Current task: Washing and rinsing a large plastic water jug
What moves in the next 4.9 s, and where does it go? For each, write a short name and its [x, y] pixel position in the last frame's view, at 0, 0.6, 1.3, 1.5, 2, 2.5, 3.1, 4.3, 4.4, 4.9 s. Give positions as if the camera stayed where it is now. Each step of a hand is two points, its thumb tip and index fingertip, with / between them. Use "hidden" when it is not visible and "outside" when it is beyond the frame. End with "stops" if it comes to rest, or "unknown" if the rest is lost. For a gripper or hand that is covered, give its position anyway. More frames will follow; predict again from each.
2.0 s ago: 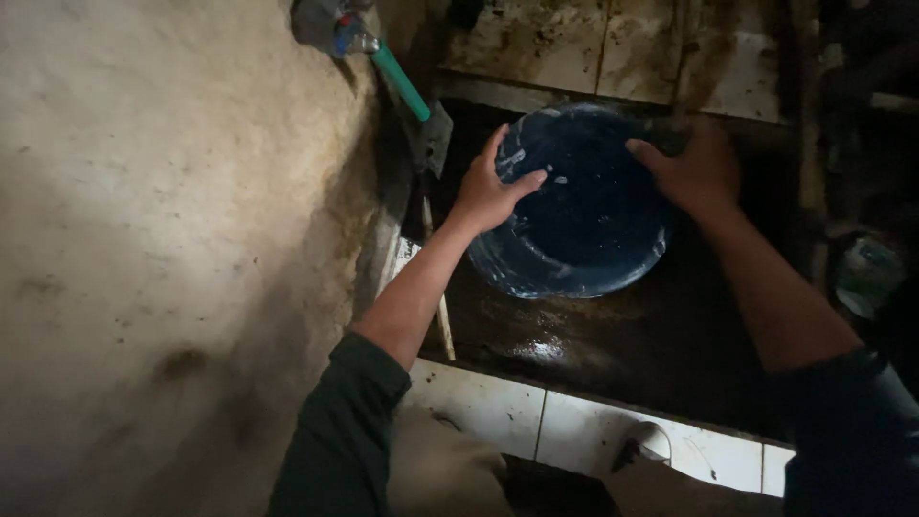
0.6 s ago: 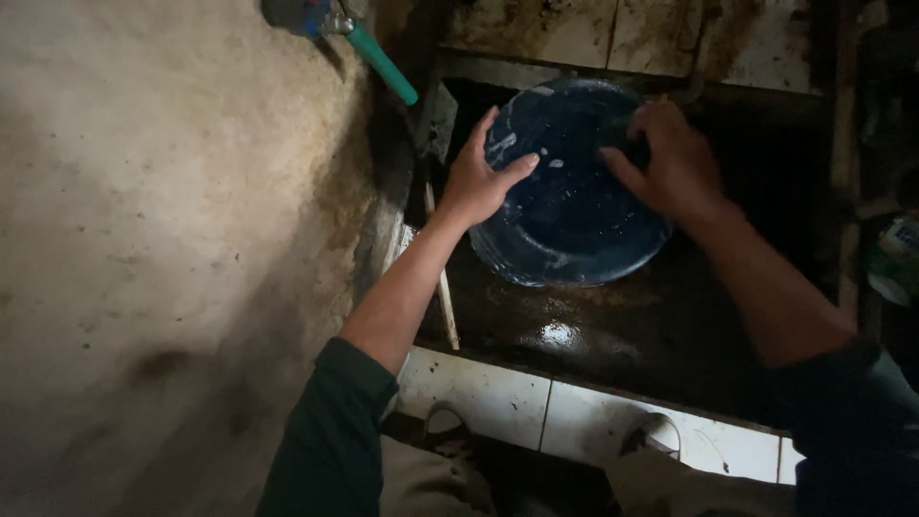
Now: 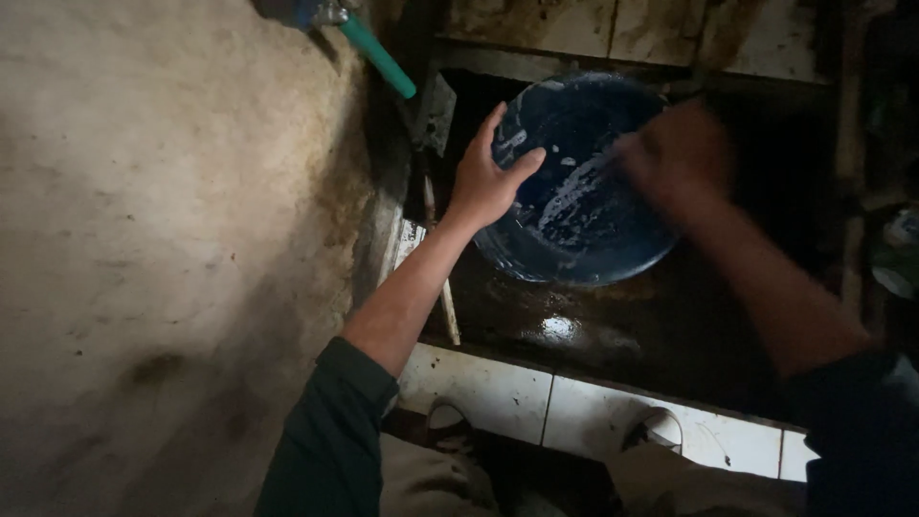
large blue plastic water jug: [577, 181] [584, 182] [591, 185] [600, 178] [601, 190] [595, 190] [602, 196] [613, 202] [611, 204] [598, 197]
small dark scouring pad: [640, 152] [680, 115] [631, 101] [533, 205] [550, 152] [640, 80] [640, 66] [555, 90] [595, 69] [706, 133]
left hand: [547, 159]/[507, 107] [538, 157]/[505, 109] [532, 149]/[517, 114] [519, 144]/[511, 114] [524, 146]/[518, 115] [564, 179]/[518, 116] [579, 180]/[509, 118] [567, 182]/[491, 122] [569, 181]/[502, 120] [552, 173]/[516, 114]
right hand: [623, 147]/[639, 159] [648, 116]/[668, 129] [612, 115]/[622, 110] [528, 213]/[541, 209] [552, 155]/[566, 151] [627, 85]/[636, 68] [621, 59]/[637, 59] [544, 90]/[552, 91] [581, 70]/[589, 70] [691, 129]/[696, 124]

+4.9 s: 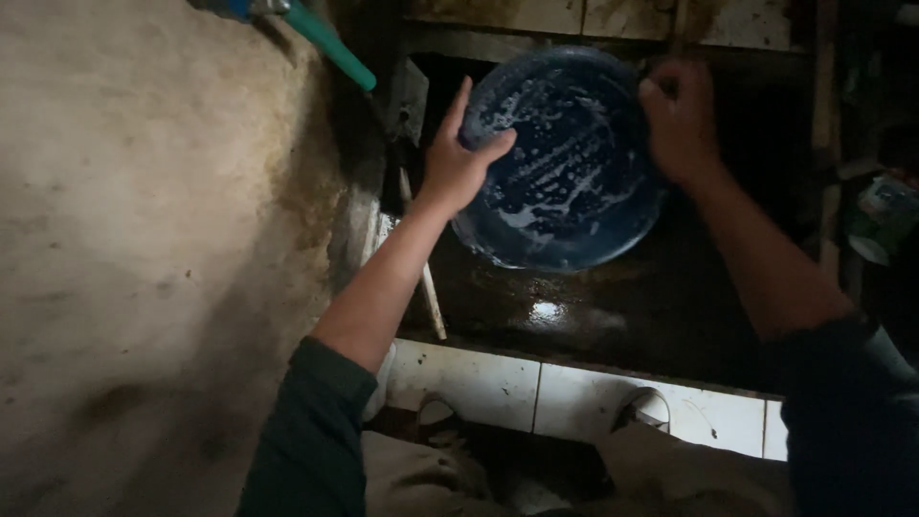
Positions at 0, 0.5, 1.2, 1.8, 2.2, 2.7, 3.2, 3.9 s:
large blue plastic water jug: [560, 161] [554, 153] [555, 137] [546, 126] [539, 127] [556, 124] [558, 123] [537, 129]
small dark scouring pad: [665, 88] [649, 199] [463, 197] [529, 192] [557, 181] [493, 214] [549, 205] [626, 71]
left hand: [511, 139]/[471, 80] [497, 132]/[456, 81] [477, 115]/[449, 79] [471, 107]/[438, 73] [459, 102]/[432, 73] [478, 99]/[444, 69] [485, 99]/[448, 69] [473, 111]/[440, 80]
right hand: [650, 85]/[655, 79] [638, 193]/[645, 179] [462, 216]/[458, 192] [524, 193]/[531, 182] [564, 173]/[569, 169] [518, 222]/[506, 210] [538, 209]/[547, 190] [613, 81]/[624, 61]

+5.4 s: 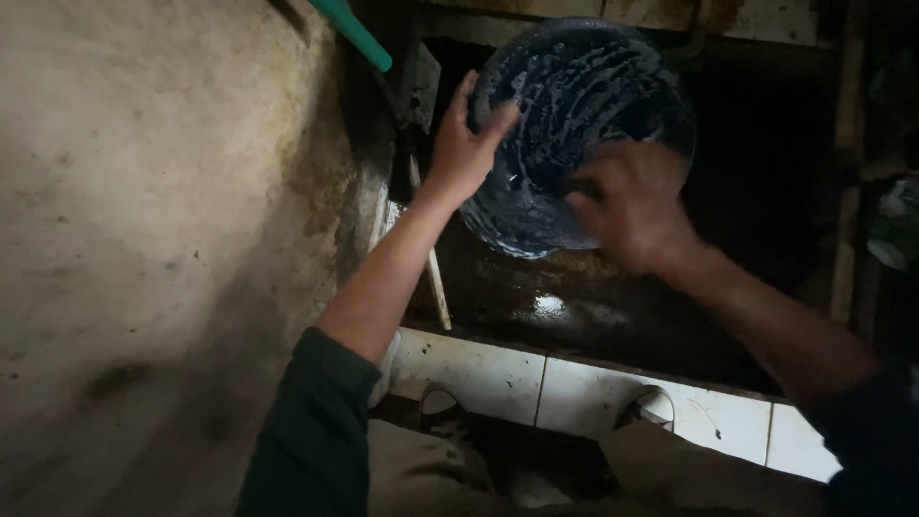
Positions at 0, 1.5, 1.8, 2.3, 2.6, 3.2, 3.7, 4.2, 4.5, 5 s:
large blue plastic water jug: [577, 136] [588, 187] [601, 188] [580, 164] [547, 140] [549, 131] [558, 132] [554, 134] stops
small dark scouring pad: [580, 188] [570, 46] [501, 146] [668, 60] [668, 129] [542, 187] [491, 204] [515, 172] [528, 153] [550, 123]
left hand: [513, 119]/[474, 75] [562, 154]/[458, 104] [550, 158]/[468, 108] [519, 135]/[442, 89] [475, 110]/[437, 83] [481, 111]/[441, 81] [476, 107]/[441, 81] [462, 112]/[442, 87] [468, 116]/[452, 88] [460, 118]/[445, 88]
right hand: [577, 199]/[585, 170] [554, 53]/[558, 45] [487, 123]/[511, 135] [663, 49]/[658, 52] [676, 132]/[684, 111] [546, 196]/[546, 178] [506, 199]/[496, 184] [509, 141]/[530, 133] [578, 81]/[603, 77] [547, 126]/[555, 118]

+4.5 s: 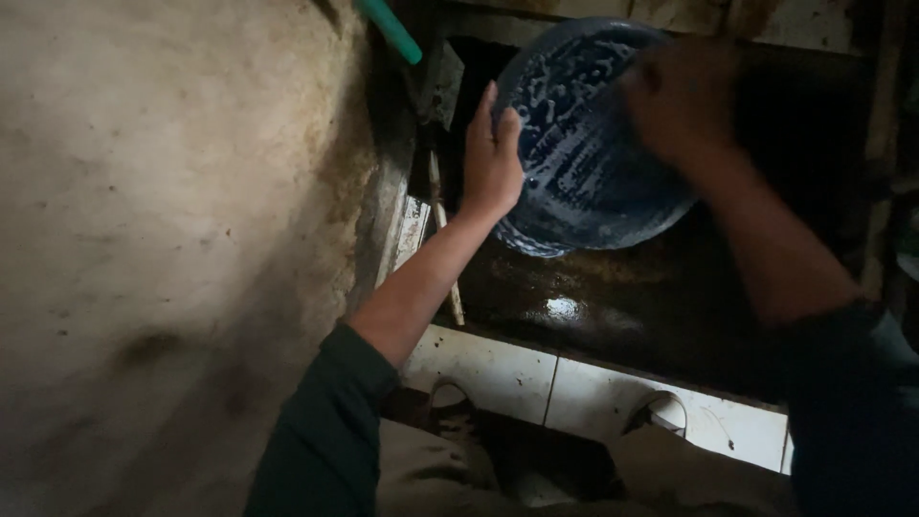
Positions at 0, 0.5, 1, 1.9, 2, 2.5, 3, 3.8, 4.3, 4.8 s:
large blue plastic water jug: [592, 141] [593, 140] [586, 135] [565, 184] [565, 195] [584, 229] [572, 193] [543, 181] [523, 174] [514, 177]
small dark scouring pad: [571, 154] [592, 125] [550, 188] hidden hidden hidden hidden hidden [602, 164] [391, 224]
left hand: [511, 117]/[493, 89] [502, 118]/[487, 88] [485, 115]/[474, 87] [461, 142]/[471, 144] [462, 148]/[471, 150] [477, 163]/[477, 166] [445, 183]/[454, 164] [488, 202]/[464, 170] [464, 188]/[438, 186] [388, 217]/[384, 203]
right hand: [623, 84]/[650, 80] [589, 128]/[598, 120] [541, 191]/[552, 168] [689, 111]/[664, 122] [689, 114]/[663, 127] [671, 147]/[646, 163] [700, 149]/[664, 165] [632, 179]/[624, 181] [585, 180]/[606, 147] [388, 244]/[383, 203]

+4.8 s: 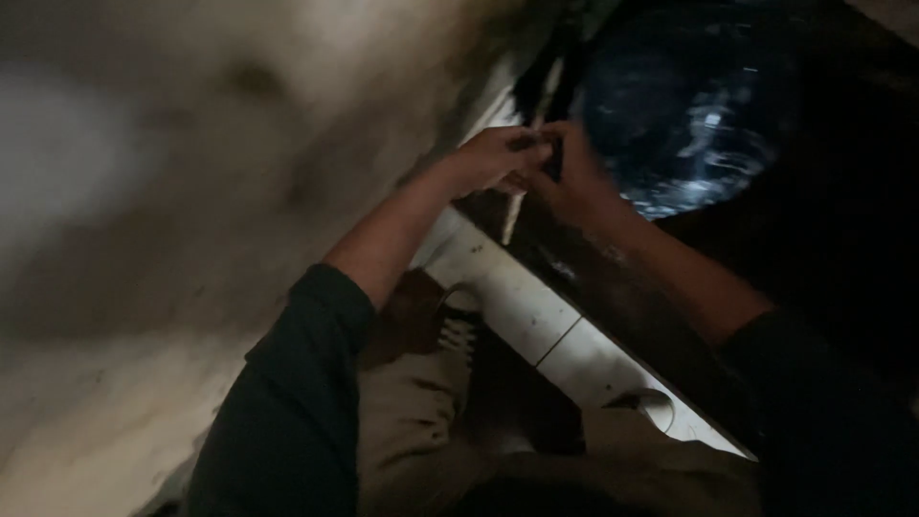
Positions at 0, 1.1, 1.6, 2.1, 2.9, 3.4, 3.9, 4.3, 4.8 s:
large blue plastic water jug: [686, 112] [686, 112] [686, 112] [686, 112] [686, 112] [686, 112] [686, 112] [682, 166] [667, 138]
small dark scouring pad: [546, 152] [418, 222] hidden hidden hidden hidden hidden hidden hidden
left hand: [540, 147]/[533, 135] [481, 158]/[483, 149] [644, 42]/[648, 47] [657, 27]/[660, 26] [658, 31]/[664, 24] [666, 30]/[673, 34] [659, 40]/[651, 56] [618, 32]/[631, 32] [619, 7]/[627, 4]
right hand: [529, 171]/[547, 130] [493, 145]/[492, 123] outside outside outside outside [711, 117]/[769, 93] [701, 98]/[768, 66] [645, 26]/[696, 32]

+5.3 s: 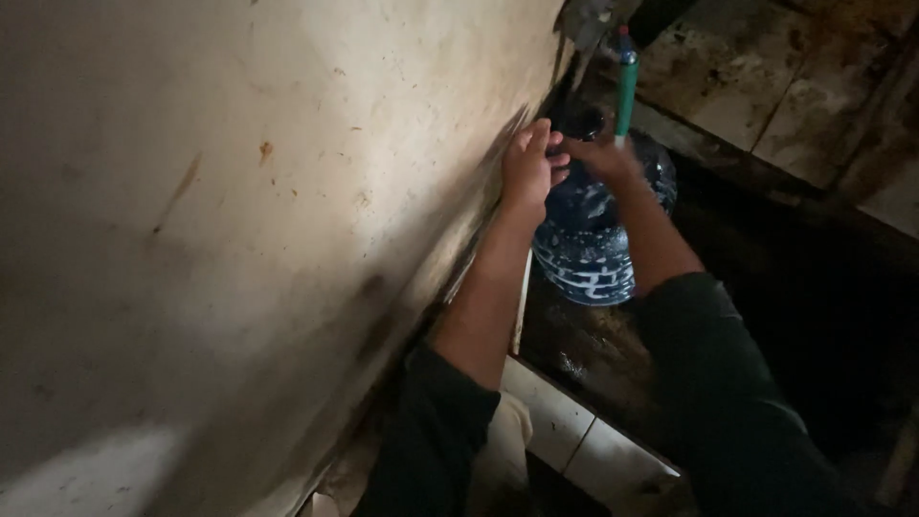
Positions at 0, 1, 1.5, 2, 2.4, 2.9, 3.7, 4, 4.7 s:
large blue plastic water jug: [597, 218] [636, 232] [622, 230] [620, 223] [618, 226] [617, 223] [609, 216] [610, 223] [622, 221]
left hand: [542, 123]/[546, 125] [560, 145]/[560, 135] [568, 155]/[567, 147] [572, 156]/[556, 150] [575, 161]/[557, 153] [580, 168]/[553, 161] [581, 167]/[537, 161] [584, 173]/[543, 164] [587, 179]/[552, 175]
right hand: [562, 136]/[579, 121] [725, 148]/[750, 138] [695, 162]/[715, 124] [689, 143]/[723, 123] [685, 150]/[706, 128] [688, 144]/[699, 130] [684, 139]/[735, 113] [690, 146]/[704, 128] [694, 145]/[732, 121]

